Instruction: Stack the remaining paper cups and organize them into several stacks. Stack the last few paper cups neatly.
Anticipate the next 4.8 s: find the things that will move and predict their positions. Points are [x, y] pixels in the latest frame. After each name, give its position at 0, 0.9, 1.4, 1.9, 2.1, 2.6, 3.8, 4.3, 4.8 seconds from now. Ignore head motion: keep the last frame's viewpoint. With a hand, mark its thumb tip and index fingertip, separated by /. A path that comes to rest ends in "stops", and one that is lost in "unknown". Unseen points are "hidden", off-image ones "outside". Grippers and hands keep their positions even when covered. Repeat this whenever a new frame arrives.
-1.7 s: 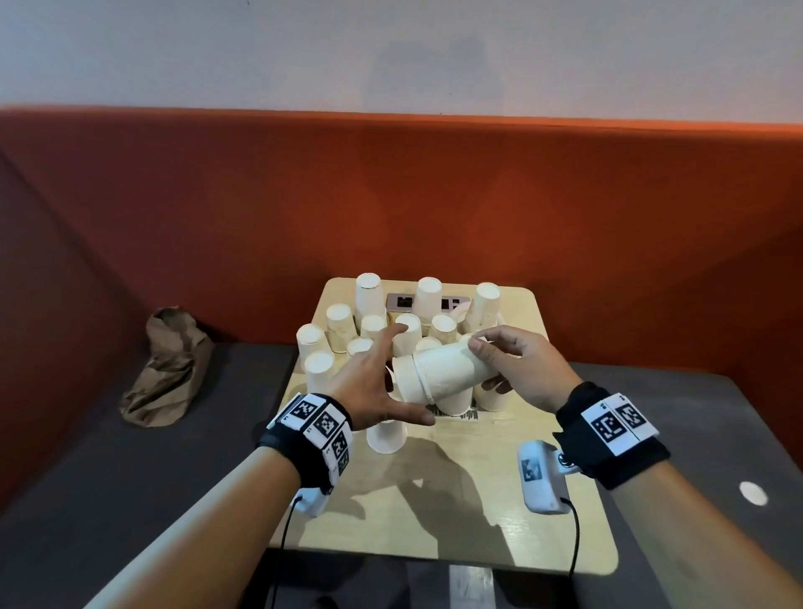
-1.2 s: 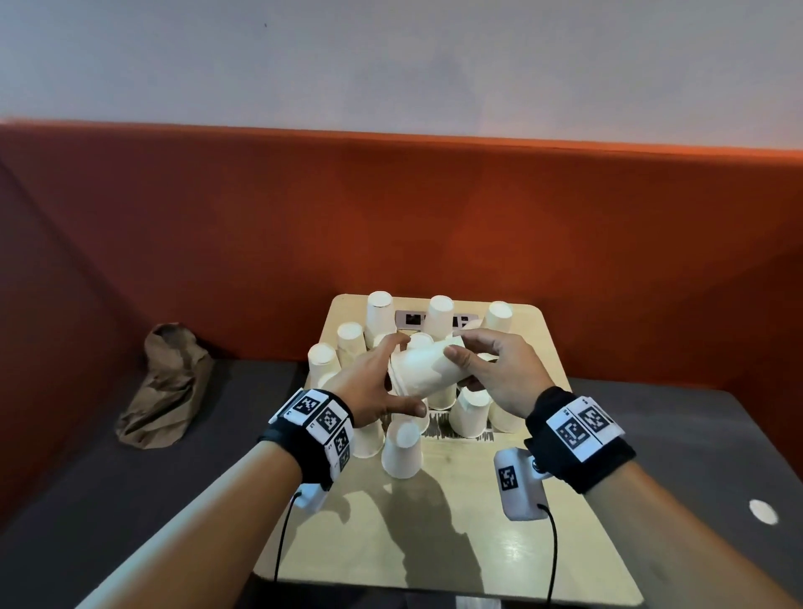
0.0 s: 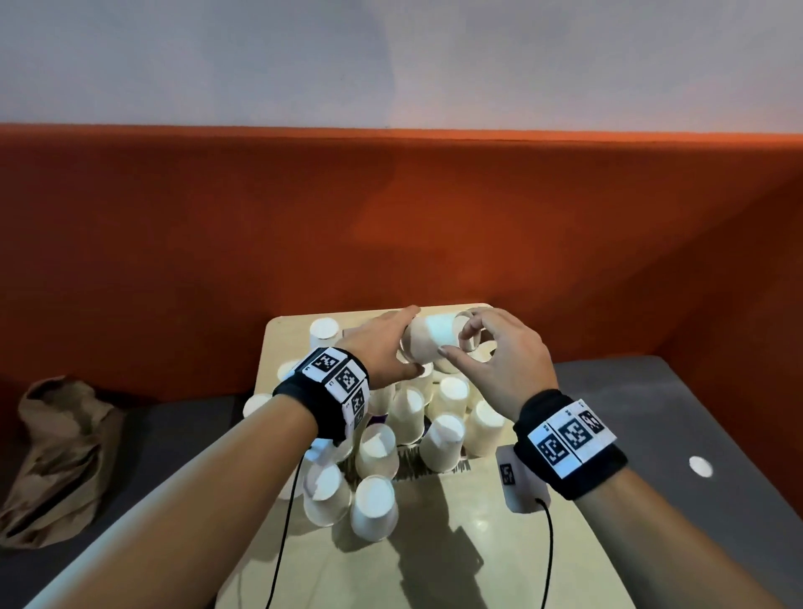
nested white paper cups: [439, 335] [462, 321] [453, 334] [459, 329] stops
white paper cup: hidden [487, 376] [487, 376] [487, 376] [491, 371] [512, 346] [436, 365] [432, 366] [425, 369]
white paper cup: [484, 427] [484, 427] [484, 427] [484, 427] [484, 427] [484, 427] [480, 429] [502, 349] [457, 355]
left hand: [424, 372]/[420, 314] [455, 341]/[463, 294] [452, 347]/[449, 317] [448, 348]/[448, 323] [450, 362]/[449, 334] [443, 380]/[441, 344] [444, 398]/[420, 366] [431, 398]/[414, 363] [444, 395]/[427, 345]
right hand: [444, 351]/[467, 346] [467, 321]/[471, 312] [456, 330]/[460, 324] [486, 350]/[485, 340] [482, 377]/[478, 359] [507, 341]/[505, 320] [489, 429]/[480, 399] [516, 343]/[516, 316] [484, 352]/[482, 321]

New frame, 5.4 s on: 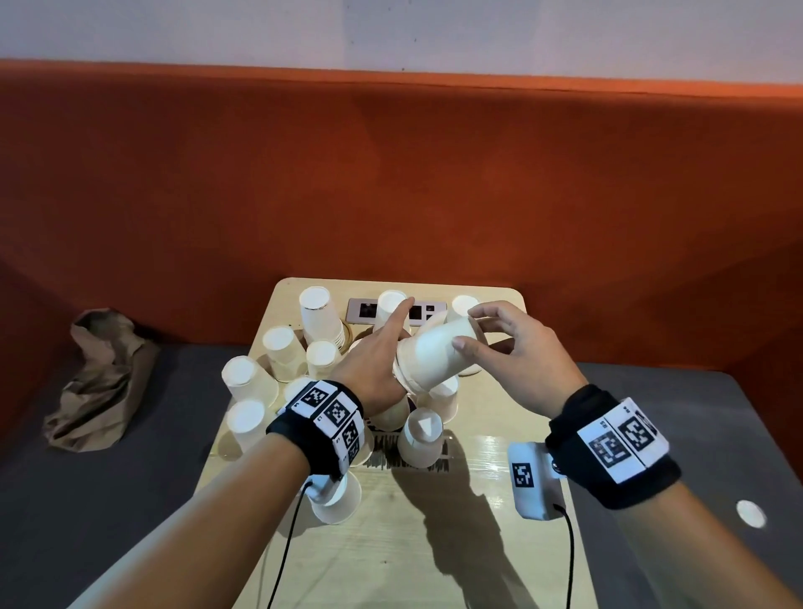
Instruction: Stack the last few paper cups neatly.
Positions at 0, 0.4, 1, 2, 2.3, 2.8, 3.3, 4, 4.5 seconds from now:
white paper cup: [438, 354] [432, 357] [393, 369] [264, 365] [318, 325] [386, 287] [389, 311] [395, 307] [395, 307]
left hand: [426, 386]/[411, 299] [426, 391]/[418, 306] [395, 408]/[387, 345] [234, 413]/[228, 337] [277, 386]/[279, 305] [298, 355]/[304, 301] [291, 354]/[300, 310] [268, 357]/[276, 312] [203, 389]/[209, 340]
right hand: [458, 339]/[467, 315] [439, 343]/[450, 318] [385, 399]/[384, 341] [216, 417]/[233, 399] [275, 359]/[279, 341] [366, 289]/[381, 280] [373, 303]/[390, 297] [311, 344]/[322, 333] [288, 406]/[294, 370]

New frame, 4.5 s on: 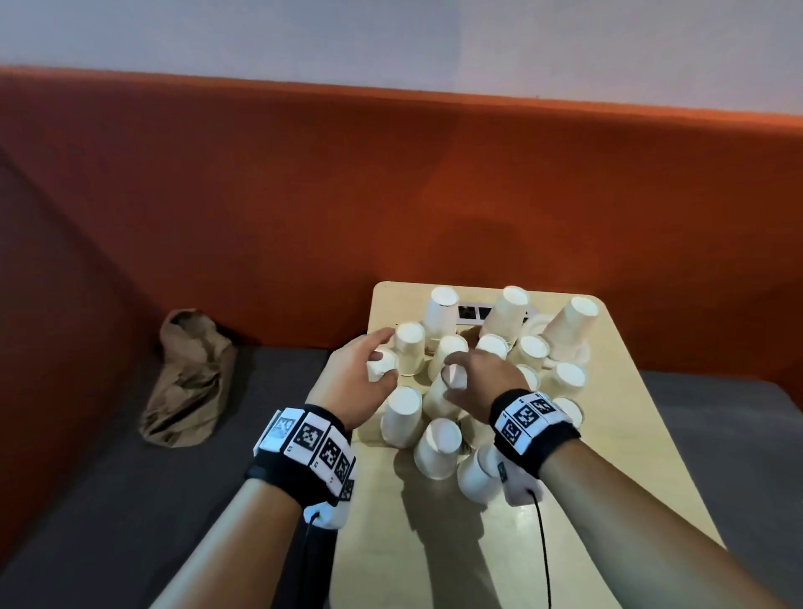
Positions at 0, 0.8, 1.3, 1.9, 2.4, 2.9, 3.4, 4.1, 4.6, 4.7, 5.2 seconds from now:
white paper cup: [445, 389] [500, 364] [490, 365] [495, 371] [484, 368] [527, 340] [536, 313] [449, 287] [438, 312] [437, 313] [443, 304]
left hand: [394, 370]/[393, 327] [459, 349]/[455, 381] [446, 352]/[446, 378] [481, 409]/[453, 300] [491, 400]/[463, 343] [539, 341]/[521, 313] [539, 326]/[508, 289] [434, 344]/[410, 309] [409, 333]/[395, 301] [385, 342]/[382, 309] [366, 366]/[376, 341]
right hand: [446, 391]/[443, 359] [534, 375]/[535, 348] [524, 378]/[523, 350] [534, 348]/[525, 400] [528, 370]/[517, 361] [564, 337]/[561, 318] [573, 316]/[586, 302] [463, 292]/[462, 278] [446, 311]/[440, 298] [446, 310]/[439, 297] [408, 326]/[402, 316]

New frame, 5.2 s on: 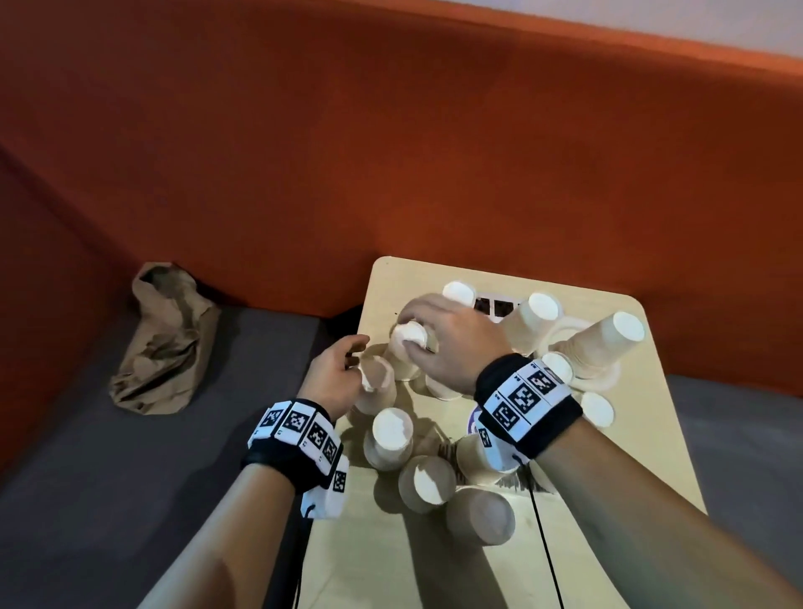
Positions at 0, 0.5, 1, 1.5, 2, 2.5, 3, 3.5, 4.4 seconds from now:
white paper cup: [374, 383] [364, 389] [348, 357] [336, 355] [323, 356] [356, 415] hidden hidden hidden
white paper cup: [405, 348] [405, 348] [400, 351] [395, 353] [389, 355] [419, 387] [531, 437] [582, 506] [603, 491]
left hand: [353, 372]/[368, 341] [339, 390]/[353, 354] [369, 389]/[358, 346] [349, 389]/[331, 353] [329, 392]/[311, 339] [376, 442]/[355, 340] [527, 526]/[451, 359] [593, 568]/[540, 464] [585, 543]/[552, 437]
right hand: [406, 341]/[400, 325] [366, 390]/[351, 359] [363, 368]/[357, 329] [400, 351]/[386, 320] [396, 342]/[394, 317] [459, 382]/[461, 339] [591, 430]/[580, 390] [671, 538]/[649, 455] [675, 549]/[711, 487]

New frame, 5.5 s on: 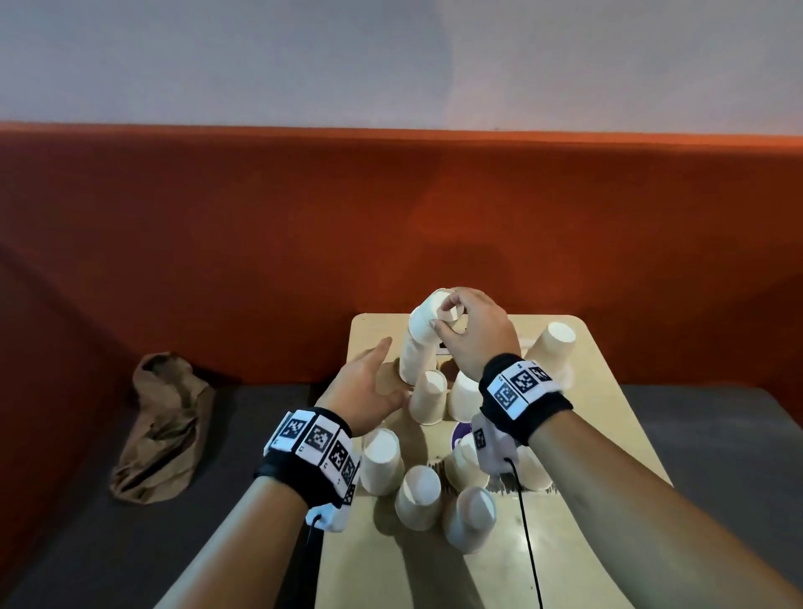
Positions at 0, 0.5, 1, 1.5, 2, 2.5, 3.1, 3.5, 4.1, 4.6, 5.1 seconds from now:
white paper cup: [432, 315] [419, 328] stops
white paper cup: [380, 461] [380, 461] [380, 461] [383, 459] [376, 483] [421, 542] [461, 524] [495, 482] [563, 454] [557, 436] [545, 418]
white paper cup: [470, 519] [470, 519] [470, 519] [470, 519] [470, 519] [491, 541] [527, 540] stops
left hand: [407, 392]/[386, 334] [412, 375]/[401, 330] [385, 391]/[395, 353] [391, 483]/[386, 435] [406, 490]/[375, 466] [452, 545]/[419, 522] [486, 517]/[451, 505] [502, 466]/[462, 458] [569, 474]/[558, 435] [623, 476]/[515, 374] [559, 439]/[483, 359]
right hand: [436, 321]/[444, 313] [416, 325]/[424, 315] [426, 336]/[422, 328] [440, 413]/[435, 391] [471, 518]/[458, 490] [504, 562]/[487, 518] [545, 567]/[529, 521] [559, 568]/[542, 501] [685, 521]/[651, 498] [642, 483]/[656, 478] [631, 469]/[651, 474]

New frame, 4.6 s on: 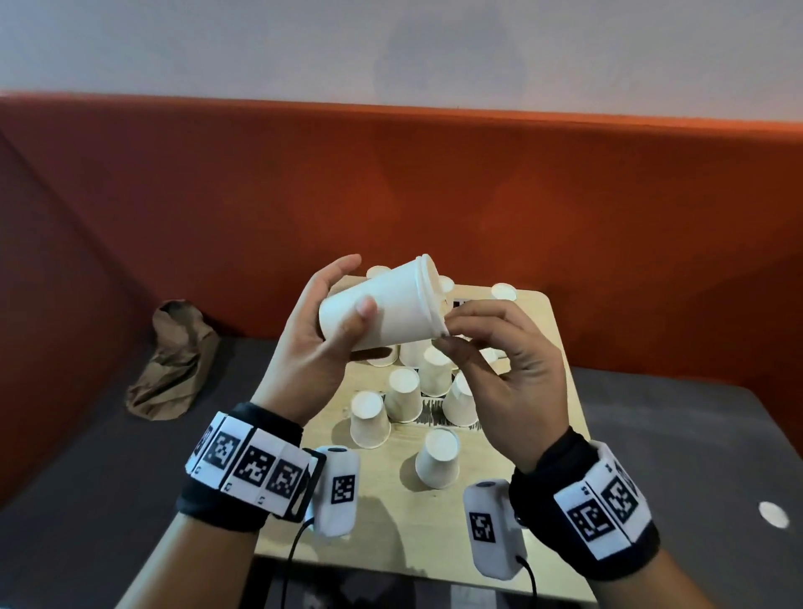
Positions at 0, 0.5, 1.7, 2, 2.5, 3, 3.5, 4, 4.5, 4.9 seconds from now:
white paper cup: [384, 305] [383, 296] [436, 264] [454, 253] [443, 280] [435, 296] stops
white paper cup: [438, 457] [438, 457] [438, 457] [438, 457] [438, 457] [438, 457] [438, 457] [438, 457] [433, 455] [380, 387]
left hand: [377, 299]/[362, 261] [358, 287]/[342, 250] [380, 307]/[398, 246] [396, 300]/[403, 244] [416, 308]/[432, 263] [421, 314]/[434, 281] [426, 312]/[436, 278] [410, 372]/[440, 345] [384, 386]/[412, 358] [360, 419]/[375, 359]
right hand: [441, 343]/[441, 332] [447, 342]/[443, 333] [419, 271]/[450, 230] [447, 260]/[465, 242] [434, 281]/[448, 272] [437, 298]/[439, 285] [443, 304]/[444, 293] [426, 404]/[431, 405] [425, 455]/[430, 422] [367, 392]/[378, 363]

